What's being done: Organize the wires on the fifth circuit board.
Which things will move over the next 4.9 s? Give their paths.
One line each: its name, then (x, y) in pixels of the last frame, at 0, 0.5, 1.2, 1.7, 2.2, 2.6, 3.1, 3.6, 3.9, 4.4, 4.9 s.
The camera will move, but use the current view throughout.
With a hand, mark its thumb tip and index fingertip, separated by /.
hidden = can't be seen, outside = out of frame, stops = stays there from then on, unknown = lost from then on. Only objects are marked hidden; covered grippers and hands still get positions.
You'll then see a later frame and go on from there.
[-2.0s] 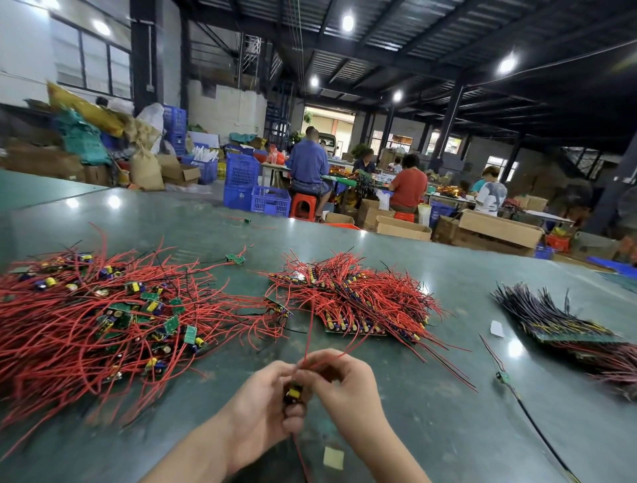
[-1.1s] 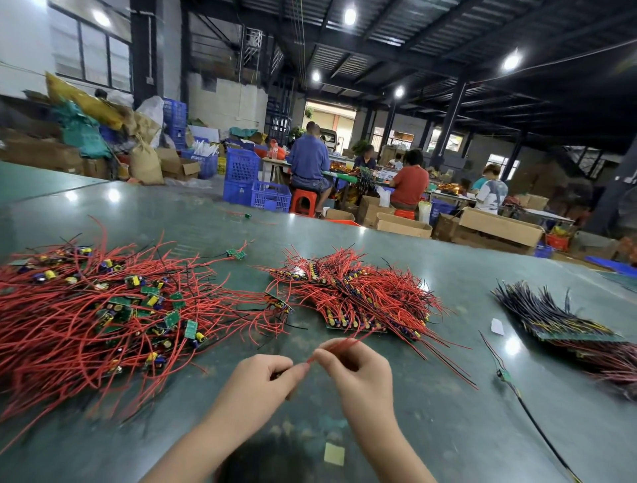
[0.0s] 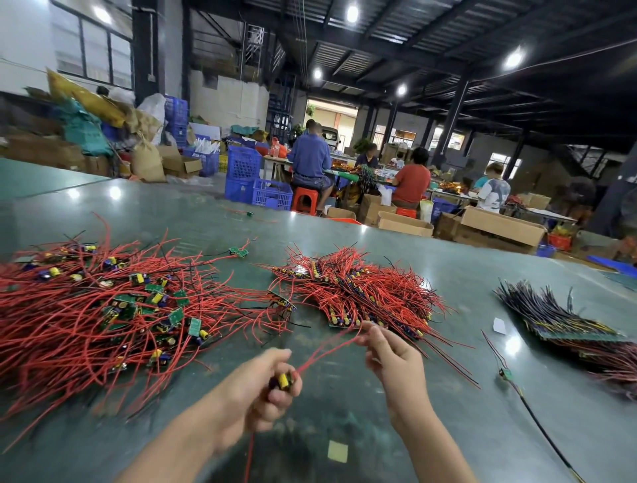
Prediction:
small green circuit board with red and black wires: (282, 381) (275, 328) (316, 360) (315, 380) (308, 379) (281, 363) (291, 374) (264, 359) (270, 363) (273, 359) (254, 349)
left hand: (295, 356)/(296, 391) (278, 334)/(281, 311) (316, 387)/(321, 350) (314, 370)/(325, 379) (321, 371)/(327, 388) (305, 351)/(300, 381) (320, 362)/(304, 392) (289, 347)/(277, 380) (289, 349)/(282, 380) (294, 347)/(286, 378) (278, 334)/(275, 366)
right hand: (367, 330)/(358, 326) (305, 373)/(305, 346) (323, 340)/(312, 349) (318, 352)/(317, 360) (326, 347)/(327, 356) (324, 346)/(326, 360) (342, 339)/(342, 349) (354, 330)/(353, 337) (362, 330)/(362, 333) (373, 324)/(369, 326) (373, 330)/(363, 327)

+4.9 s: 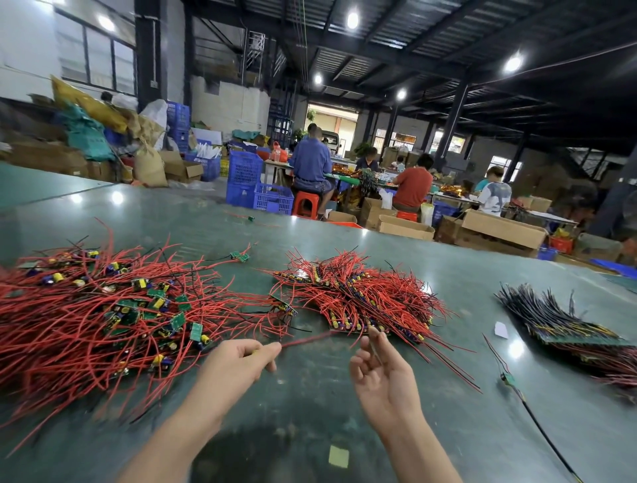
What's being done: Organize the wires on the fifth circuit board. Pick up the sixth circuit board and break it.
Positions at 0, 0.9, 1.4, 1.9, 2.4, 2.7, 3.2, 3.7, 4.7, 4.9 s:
small green circuit board with red and black wires: (255, 353) (189, 300) stops
green circuit board panel with red wires: (282, 306) (282, 306) (282, 306) (282, 306) (282, 306) (282, 306) (282, 306) (282, 306) (293, 329) (290, 349)
left hand: (279, 338)/(276, 370) (319, 389)/(327, 378) (309, 388)/(320, 378) (310, 371)/(318, 373) (304, 377)/(319, 375) (309, 380)/(322, 376) (299, 376)/(313, 373) (299, 381)/(310, 379) (283, 370)/(285, 346) (289, 359)/(284, 339)
right hand: (373, 334)/(363, 331) (378, 343)/(371, 337) (346, 318)/(337, 310) (359, 287)/(359, 293) (408, 269)/(407, 268) (392, 286)/(390, 282) (313, 270)/(312, 269) (297, 286)/(300, 279) (276, 310)/(286, 315) (283, 332)/(280, 319)

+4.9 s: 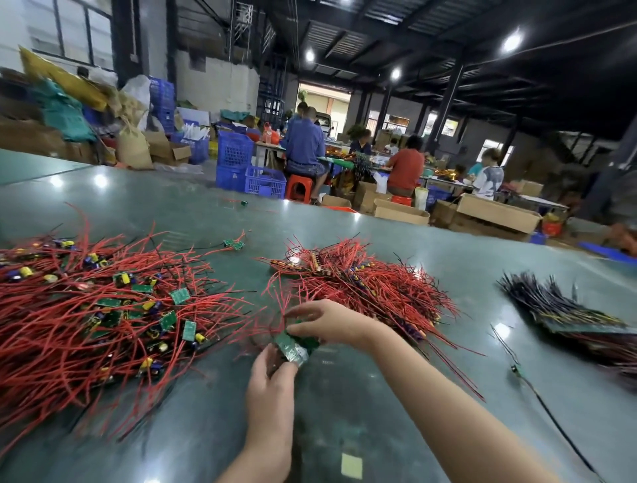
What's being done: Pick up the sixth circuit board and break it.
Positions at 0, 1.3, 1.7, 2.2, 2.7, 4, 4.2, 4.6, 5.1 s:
green circuit board panel with red wires: (294, 348) (329, 371) (329, 373) (325, 365) (326, 367) (305, 365) (298, 363) (344, 316) (351, 338)
small green circuit board with red and black wires: hidden hidden hidden hidden hidden (340, 362) (370, 355) (387, 334) (358, 357)
left hand: (294, 359)/(287, 338) (335, 392)/(328, 365) (331, 388)/(327, 372) (326, 380)/(322, 362) (328, 382)/(326, 364) (316, 376)/(310, 365) (306, 367)/(298, 352) (335, 346)/(302, 288) (328, 384)/(326, 353)
right hand: (286, 329)/(282, 314) (346, 389)/(336, 358) (344, 391)/(333, 360) (334, 381)/(356, 348) (335, 381)/(335, 360) (339, 380)/(335, 365) (365, 366)/(365, 355) (380, 351)/(395, 332) (355, 366)/(357, 336)

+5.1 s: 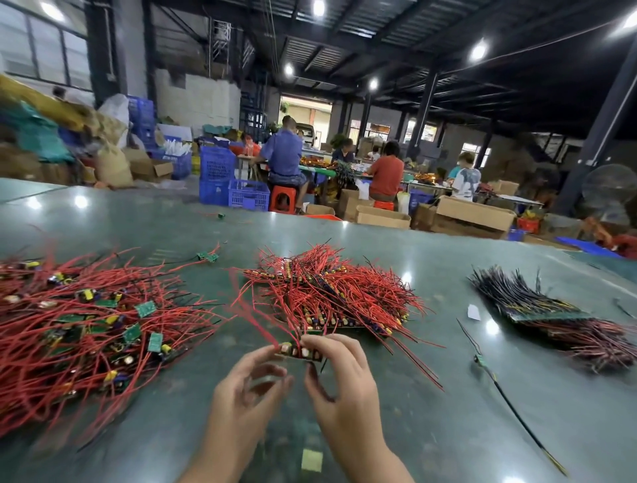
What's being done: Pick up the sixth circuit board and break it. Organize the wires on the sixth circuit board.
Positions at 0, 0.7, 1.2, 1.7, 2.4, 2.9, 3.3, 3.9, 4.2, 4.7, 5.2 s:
small green circuit board with red and black wires: (310, 355) (293, 364) (291, 363) (319, 342) (291, 374) (292, 386) (300, 374) (294, 383) (282, 384) (263, 382) (250, 379)
small circuit board with yellow component and red wires: (287, 351) (269, 366) (265, 363) (256, 334) (257, 328) stops
left hand: (286, 383)/(281, 353) (281, 379)/(283, 361) (278, 370)/(276, 357) (263, 369)/(260, 336) (286, 387)/(293, 373) (297, 406)/(305, 390) (291, 399)/(303, 387) (302, 386)/(309, 388) (295, 367)/(295, 393) (285, 372)/(284, 398) (280, 360)/(266, 395)
right hand: (306, 363)/(303, 333) (287, 372)/(286, 356) (286, 366)/(287, 357) (314, 353)/(312, 342) (288, 360)/(283, 363) (288, 373)/(280, 367) (302, 359)/(298, 353) (294, 369)/(296, 359) (291, 367)/(298, 363) (308, 352)/(312, 355) (319, 346)/(318, 346)

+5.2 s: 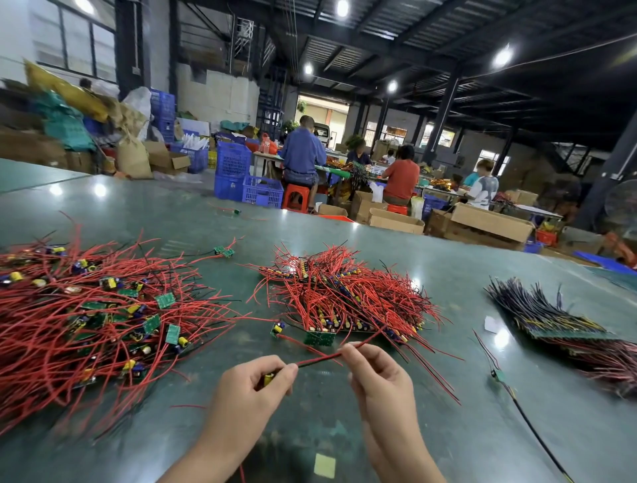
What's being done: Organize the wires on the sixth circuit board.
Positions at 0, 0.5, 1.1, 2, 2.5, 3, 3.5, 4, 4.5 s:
small green circuit board with red and black wires: (270, 378) (273, 381) (285, 386) (292, 350) (327, 378) (303, 375) (267, 375) (261, 364) (246, 361)
left hand: (301, 361)/(285, 396) (304, 375)/(293, 401) (312, 379)/(304, 412) (302, 371)/(291, 339) (310, 371)/(330, 364) (305, 375)/(314, 380) (296, 367)/(285, 388) (291, 353)/(275, 374) (275, 345)/(263, 368)
right hand: (340, 349)/(339, 349) (377, 340)/(374, 336) (389, 335)/(390, 337) (307, 355)/(281, 384) (323, 359)/(313, 365) (307, 366)/(308, 371) (320, 357)/(316, 362) (321, 363)/(313, 362) (344, 354)/(342, 350)

